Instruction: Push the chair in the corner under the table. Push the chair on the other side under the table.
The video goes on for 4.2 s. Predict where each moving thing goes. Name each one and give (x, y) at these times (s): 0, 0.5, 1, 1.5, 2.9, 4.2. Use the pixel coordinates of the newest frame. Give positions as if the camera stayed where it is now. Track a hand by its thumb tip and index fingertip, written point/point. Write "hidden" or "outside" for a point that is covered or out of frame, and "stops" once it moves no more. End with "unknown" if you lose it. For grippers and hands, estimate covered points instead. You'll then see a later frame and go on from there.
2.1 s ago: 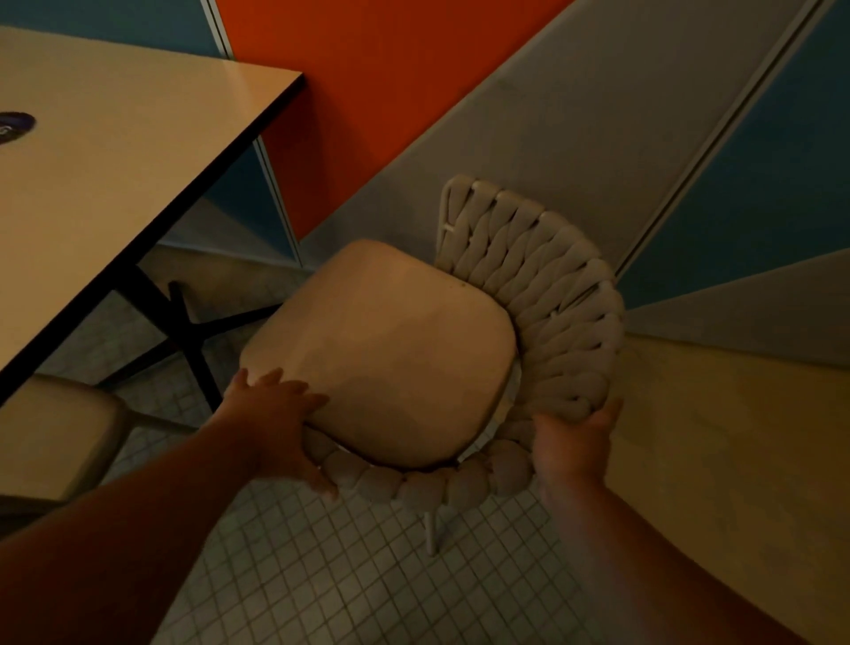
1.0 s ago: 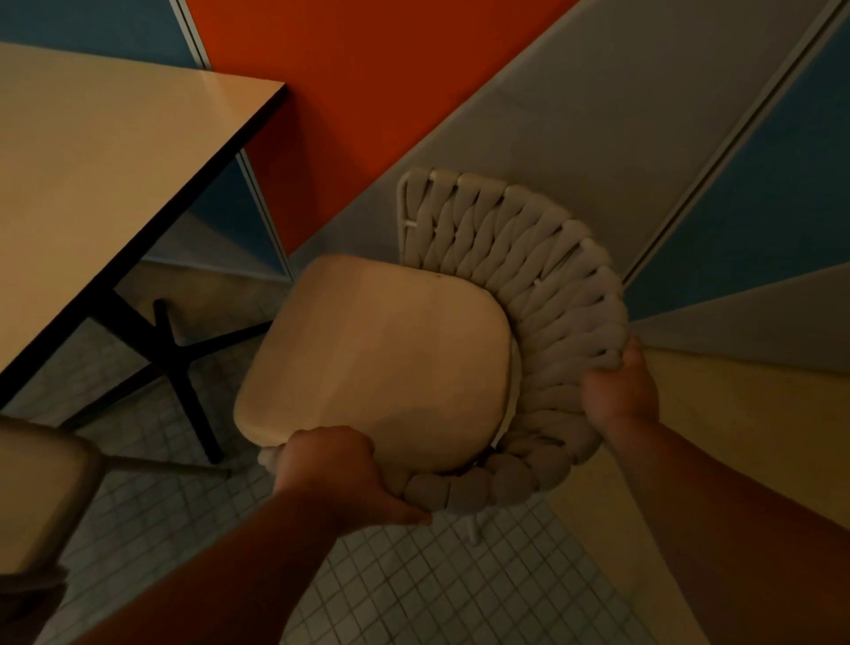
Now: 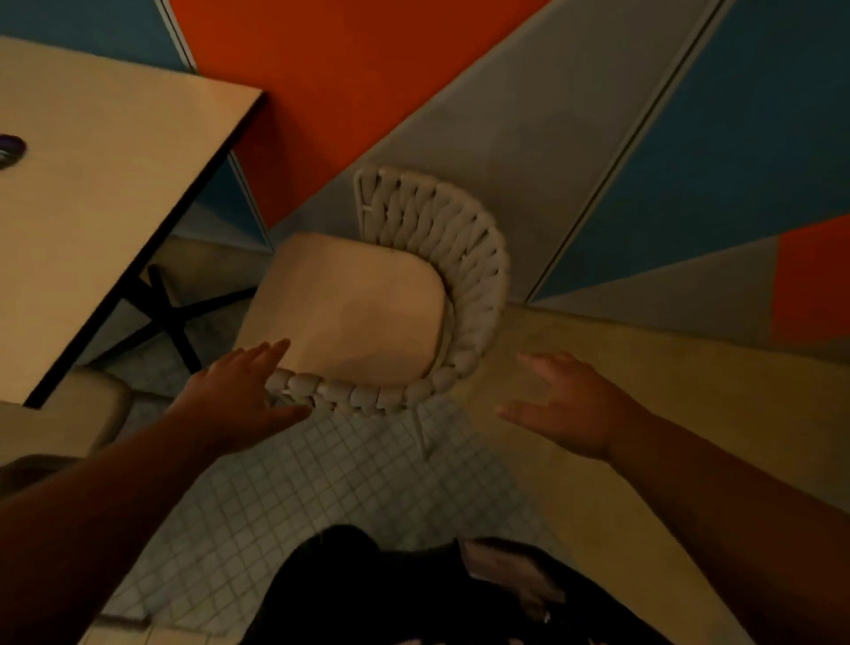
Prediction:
woven-back chair with beige seat: (382, 309) (382, 309) (382, 309) (382, 309) (382, 307) (343, 286)
left hand: (316, 403)/(286, 329) (340, 300)/(297, 245) (449, 276)/(371, 259) (560, 285)/(468, 284) (449, 339)/(443, 364) (445, 268)/(422, 312)
right hand: (494, 408)/(516, 346) (485, 246)/(481, 206) (517, 208)/(477, 168) (561, 204)/(506, 166) (473, 235)/(470, 216) (447, 246)/(442, 232)

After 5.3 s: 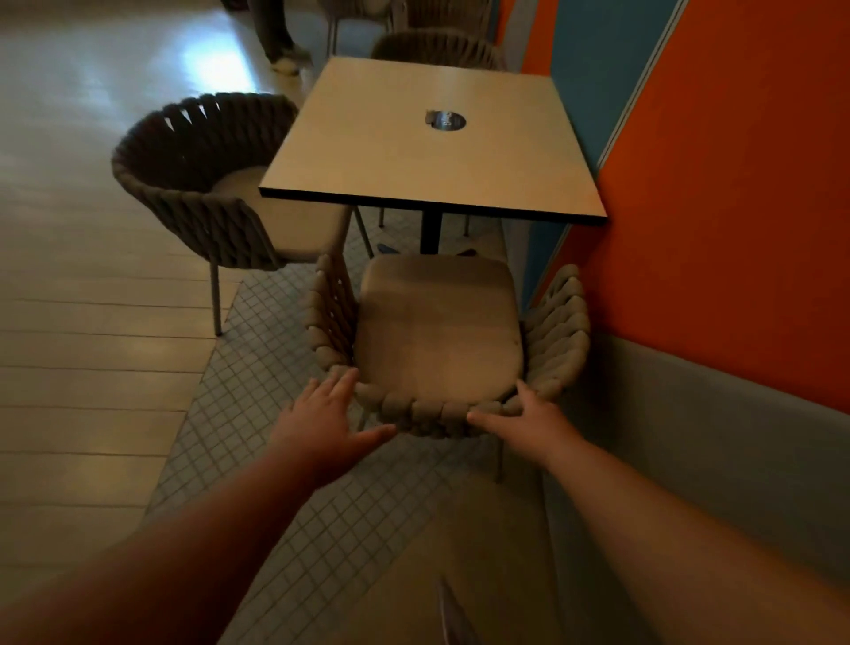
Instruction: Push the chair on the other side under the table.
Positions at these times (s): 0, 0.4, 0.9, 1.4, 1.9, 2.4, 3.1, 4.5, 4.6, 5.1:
left hand: (399, 423)/(351, 365) (355, 426)/(302, 369) (240, 501)/(195, 406) outside outside outside outside (135, 96)/(183, 95) (137, 105)/(185, 116) (132, 112)/(169, 125)
right hand: (464, 410)/(520, 380) (523, 373)/(563, 364) (405, 454)/(473, 380) (34, 389)/(154, 276) outside/(93, 199) outside/(43, 147) outside/(59, 77) (110, 112)/(157, 155) (114, 117)/(158, 158) (106, 115)/(129, 160)

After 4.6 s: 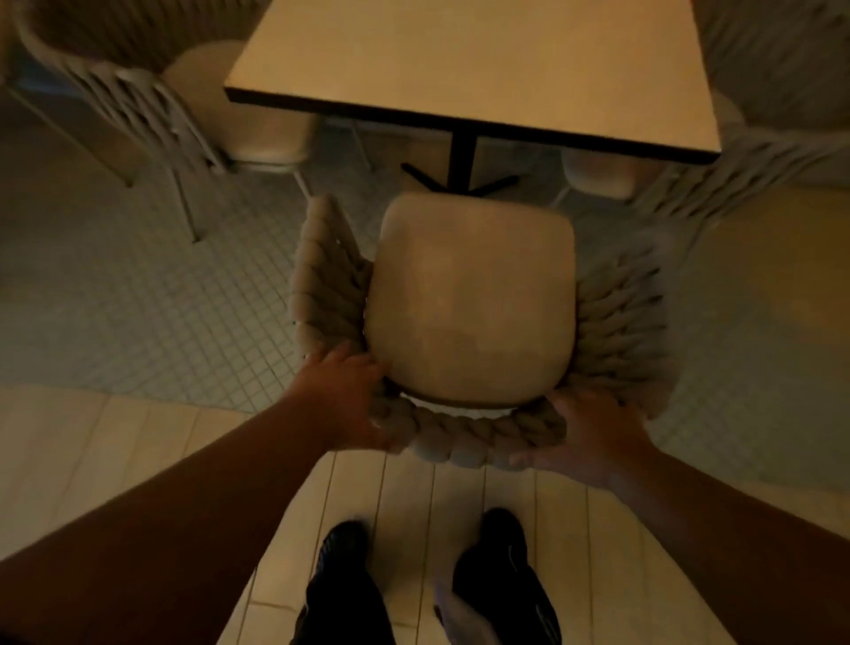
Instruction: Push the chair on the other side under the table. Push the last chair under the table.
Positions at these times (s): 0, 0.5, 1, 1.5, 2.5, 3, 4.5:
woven-back chair with beige seat: (471, 326) (473, 331) (457, 321) (439, 324) (442, 318) (439, 308) (433, 286)
left hand: (411, 446)/(396, 365) (416, 467)/(383, 420) (392, 438)/(365, 390) (379, 446)/(362, 393) (308, 345)/(259, 294) (302, 331)/(250, 287) outside
right hand: (506, 461)/(540, 391) (512, 475)/(551, 447) (484, 456)/(533, 433) (471, 455)/(515, 425) (579, 373)/(626, 324) (576, 349)/(621, 312) (164, 328)/(298, 228)

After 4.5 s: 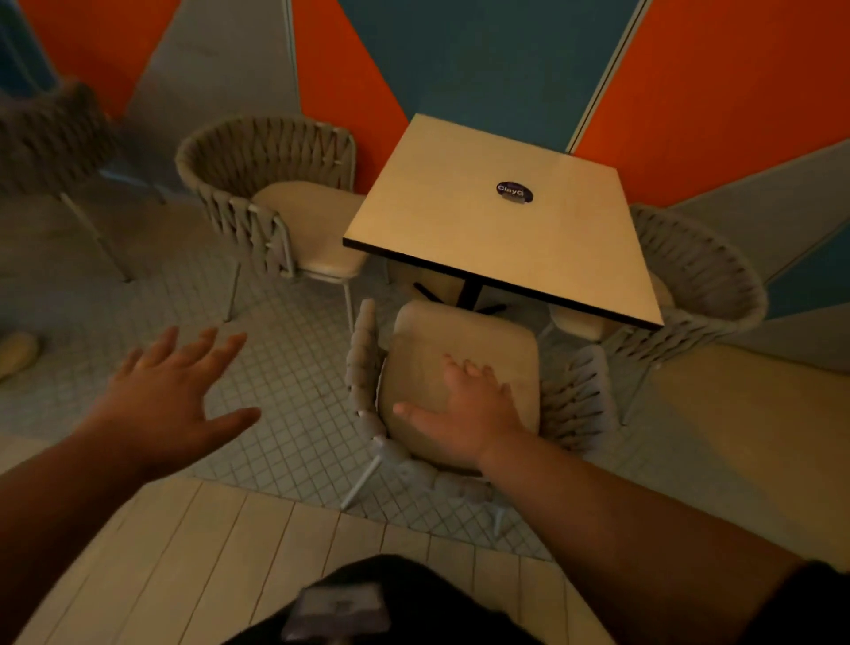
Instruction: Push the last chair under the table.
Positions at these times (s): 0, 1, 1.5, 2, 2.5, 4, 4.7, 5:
woven-back chair with beige seat: (286, 210) (286, 210) (286, 210) (286, 210) (286, 210) (286, 210) (305, 210) (323, 216)
left hand: (258, 401)/(239, 325) (84, 196)/(80, 149) (93, 136)/(111, 101) (150, 104)/(171, 84) (183, 99)/(220, 103) (229, 128)/(262, 120) (260, 134)/(280, 123) (277, 141)/(297, 127)
right hand: (395, 405)/(444, 353) (177, 213)/(240, 201) (145, 166)/(217, 170) (190, 145)/(247, 149) (197, 144)/(248, 170) (193, 154)/(210, 180) (221, 173)/(227, 182) (238, 183)/(243, 195)

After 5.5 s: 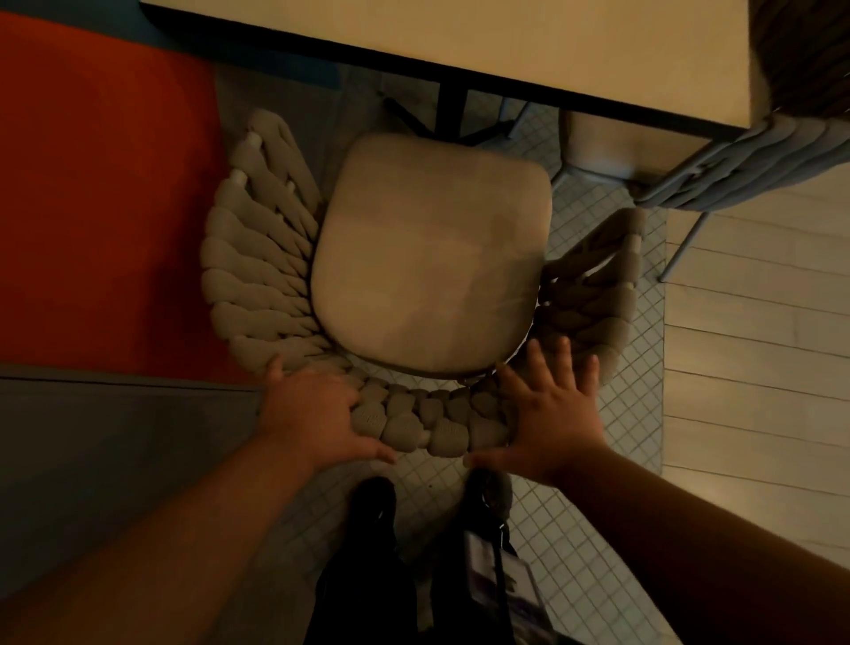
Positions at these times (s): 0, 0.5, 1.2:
woven-back chair with beige seat: (425, 282) (436, 279) (450, 275)
left hand: (405, 460)/(367, 394) (423, 443)/(369, 399) (446, 428)/(395, 377)
right hand: (465, 458)/(494, 363) (489, 448)/(524, 416) (508, 433)/(533, 387)

